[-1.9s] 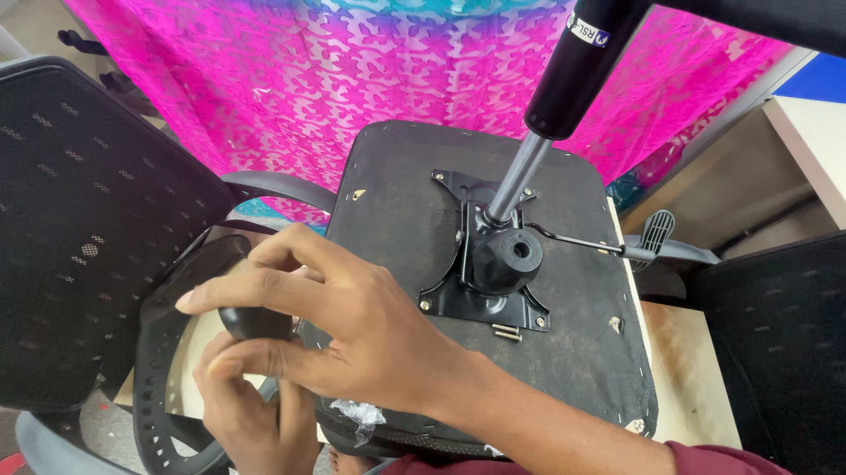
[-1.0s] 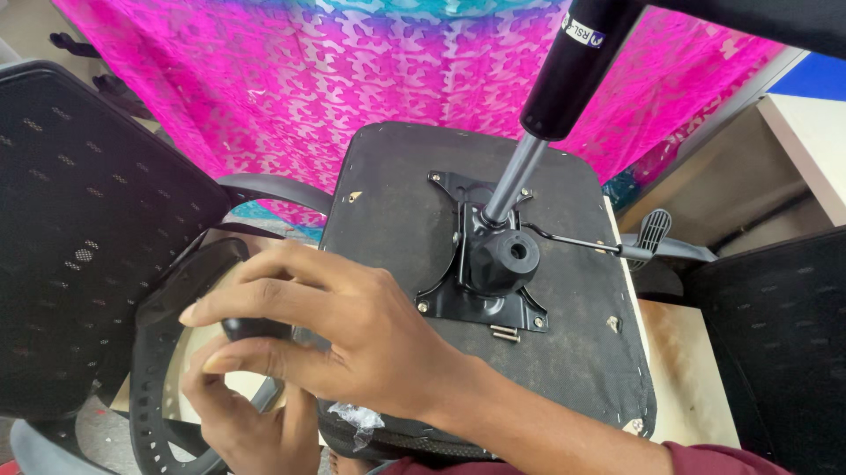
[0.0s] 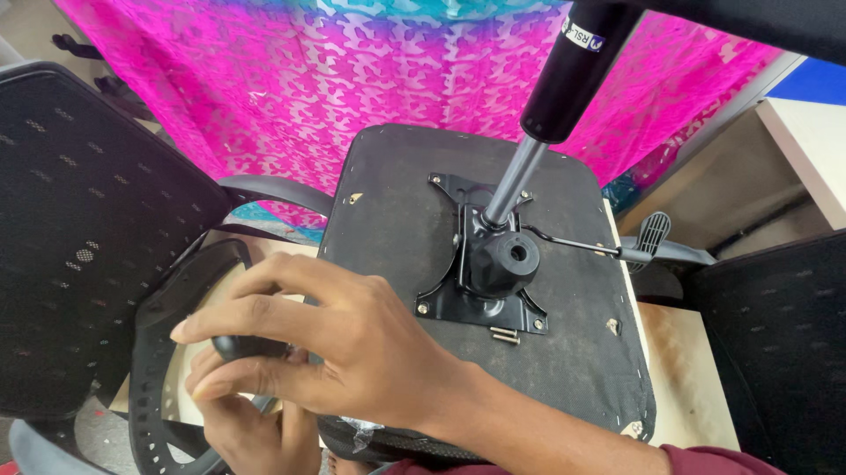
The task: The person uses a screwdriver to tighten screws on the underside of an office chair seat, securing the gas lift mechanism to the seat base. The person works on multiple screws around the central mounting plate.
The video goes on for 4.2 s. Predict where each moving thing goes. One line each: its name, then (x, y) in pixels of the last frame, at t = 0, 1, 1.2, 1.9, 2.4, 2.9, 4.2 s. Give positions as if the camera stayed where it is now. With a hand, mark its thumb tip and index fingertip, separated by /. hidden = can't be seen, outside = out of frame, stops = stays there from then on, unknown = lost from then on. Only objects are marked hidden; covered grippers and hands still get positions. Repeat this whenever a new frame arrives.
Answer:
black-handled screwdriver: (251, 347) (265, 329) (257, 320) (229, 332) (265, 331) (241, 323) (263, 284)
left hand: (305, 358)/(247, 337) (302, 351)/(254, 331) (288, 353)/(270, 329) (293, 357)/(259, 337) (297, 359)/(267, 342) (288, 354)/(253, 328) (291, 326)/(276, 310)
right hand: (231, 389)/(205, 333) (229, 363)/(204, 309) (235, 347)/(190, 292) (223, 365)/(178, 297) (242, 361)/(205, 301) (238, 346)/(197, 274) (251, 297)/(234, 244)

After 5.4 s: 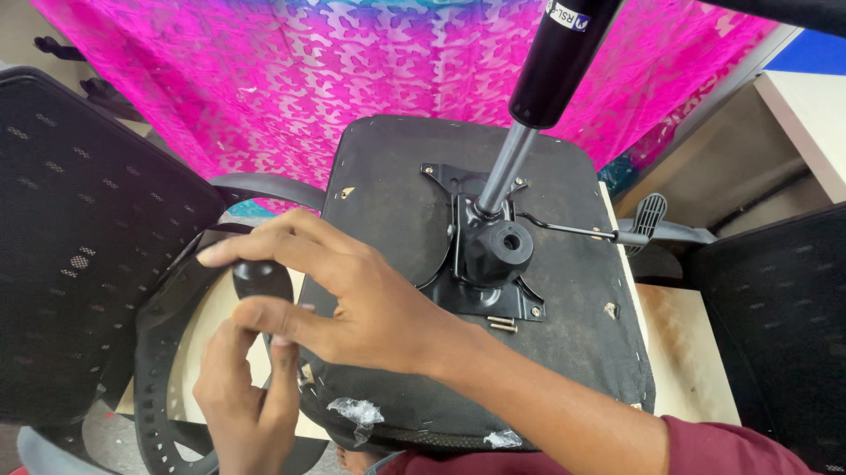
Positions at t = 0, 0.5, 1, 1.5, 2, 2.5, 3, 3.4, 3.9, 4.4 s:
black-handled screwdriver: (264, 288) (249, 303) (252, 300) (263, 313) (274, 306) (257, 308) (278, 317) (276, 309) (260, 308) (277, 301)
left hand: (286, 333)/(263, 309) (285, 335)/(258, 308) (282, 345)/(257, 315) (290, 348)/(244, 312) (299, 346)/(263, 315) (293, 342)/(250, 314) (305, 351)/(252, 327) (296, 349)/(256, 326) (294, 348)/(265, 317) (298, 349)/(253, 315)
right hand: (244, 322)/(218, 265) (240, 332)/(207, 282) (249, 336)/(218, 290) (263, 347)/(225, 297) (281, 341)/(244, 291) (269, 329)/(232, 291) (262, 348)/(238, 304) (274, 338)/(245, 299) (277, 313)/(239, 271) (267, 342)/(243, 292)

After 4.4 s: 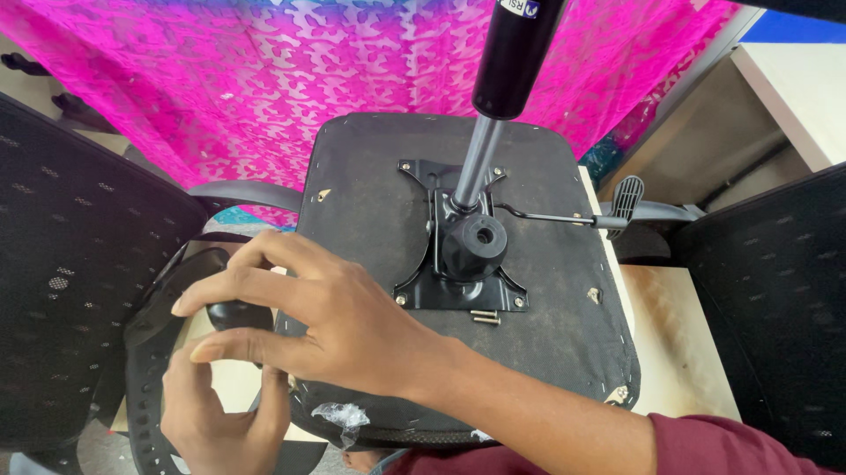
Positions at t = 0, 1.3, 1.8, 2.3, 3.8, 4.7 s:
black-handled screwdriver: (242, 317) (202, 359) (200, 368) (210, 343) (364, 209) (347, 177)
metal screw: (484, 313) (484, 313) (484, 313) (484, 313) hidden (298, 279)
left hand: (274, 362)/(224, 331) (265, 377)/(249, 351) (267, 385)/(255, 360) (266, 374)/(256, 367) (478, 352)/(481, 342) (304, 277)/(299, 266)
right hand: (222, 361)/(196, 312) (210, 374)/(147, 341) (205, 382)/(154, 360) (193, 382)/(183, 328) (338, 203)/(333, 155) (337, 171)/(343, 109)

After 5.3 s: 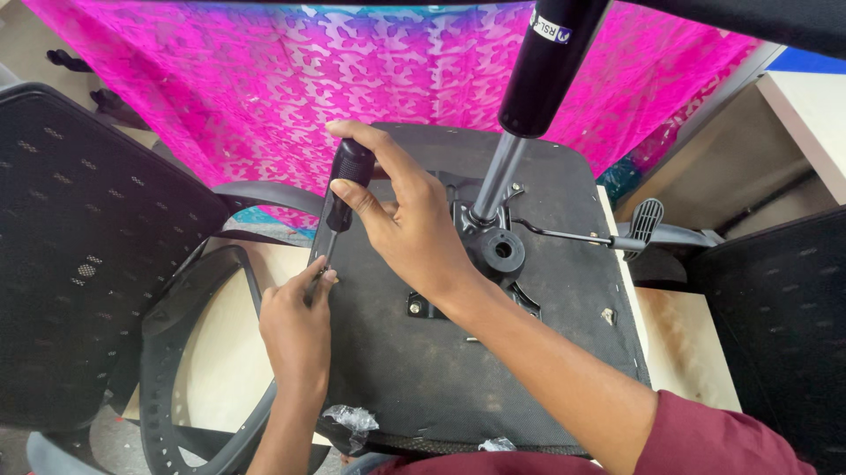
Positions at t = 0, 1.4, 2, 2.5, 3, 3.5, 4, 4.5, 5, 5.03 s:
black-handled screwdriver: (345, 195) (341, 194) (302, 202) (308, 210) (288, 213) (297, 212) (301, 215) (306, 196) (322, 190) (319, 190)
left hand: (334, 275)/(319, 260) (334, 264)/(328, 256) (337, 268)/(331, 264) (340, 269)/(324, 262) (333, 278)/(320, 258) (333, 277)/(321, 273) (352, 267)/(304, 241) (327, 229)/(296, 199) (335, 219)/(309, 208) (335, 218)/(309, 205)
right hand: (330, 184)/(330, 126) (323, 177)/(325, 123) (283, 188)/(261, 124) (262, 212)/(257, 164) (262, 209)/(247, 158) (255, 220)/(235, 172) (278, 201)/(260, 148) (273, 210)/(256, 159) (294, 192)/(282, 143) (293, 189)/(279, 139)

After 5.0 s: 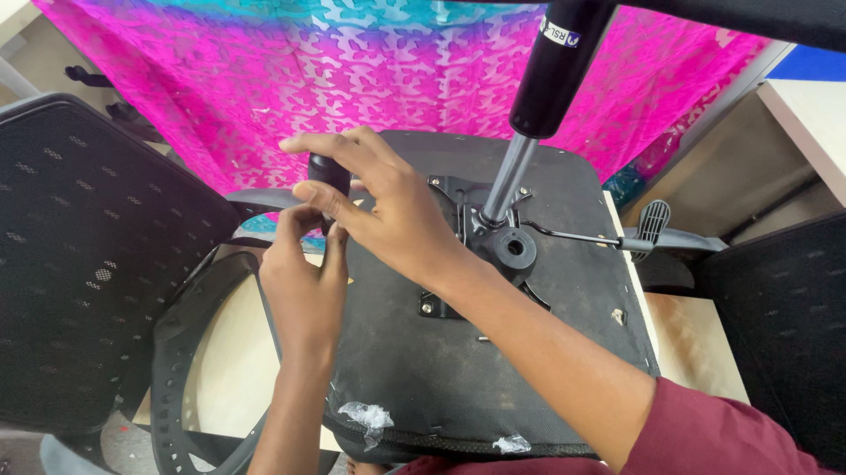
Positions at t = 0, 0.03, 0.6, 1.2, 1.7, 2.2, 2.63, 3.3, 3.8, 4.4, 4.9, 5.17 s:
black-handled screwdriver: (329, 191) (327, 191) (325, 194) (324, 198) (321, 201) (314, 196) (325, 200) (322, 197) (321, 203) (324, 207) (311, 201) (318, 198)
left hand: (342, 220)/(316, 211) (341, 219)/(317, 207) (338, 228)/(303, 213) (342, 227)/(311, 204) (345, 230)/(307, 205) (327, 225)/(308, 209) (340, 232)/(306, 208) (332, 231)/(304, 206) (337, 229)/(295, 204) (343, 229)/(298, 201) (335, 229)/(304, 201) (336, 228)/(307, 202)
right hand: (304, 193)/(292, 146) (303, 190)/(289, 142) (297, 199)/(284, 150) (299, 206)/(285, 151) (303, 191)/(287, 143) (297, 190)/(280, 130) (297, 203)/(284, 150) (303, 208)/(288, 155) (300, 207)/(283, 151) (298, 204)/(275, 151) (301, 193)/(282, 132) (305, 190)/(287, 138)

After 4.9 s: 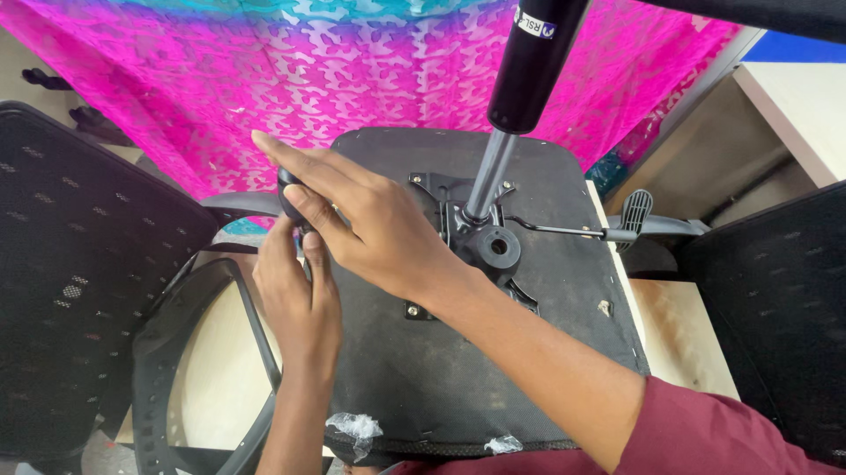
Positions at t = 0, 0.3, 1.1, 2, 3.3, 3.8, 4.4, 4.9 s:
left hand: (321, 235)/(287, 208) (321, 235)/(291, 210) (323, 240)/(287, 218) (318, 242)/(280, 217) (311, 237)/(278, 217) (317, 242)/(269, 212) (317, 246)/(273, 217) (305, 247)/(274, 221)
right hand: (282, 202)/(259, 139) (285, 199)/(265, 146) (283, 220)/(267, 177) (280, 215)/(258, 172) (271, 217)/(247, 156) (267, 229)/(243, 182) (275, 224)/(245, 177) (267, 224)/(234, 178)

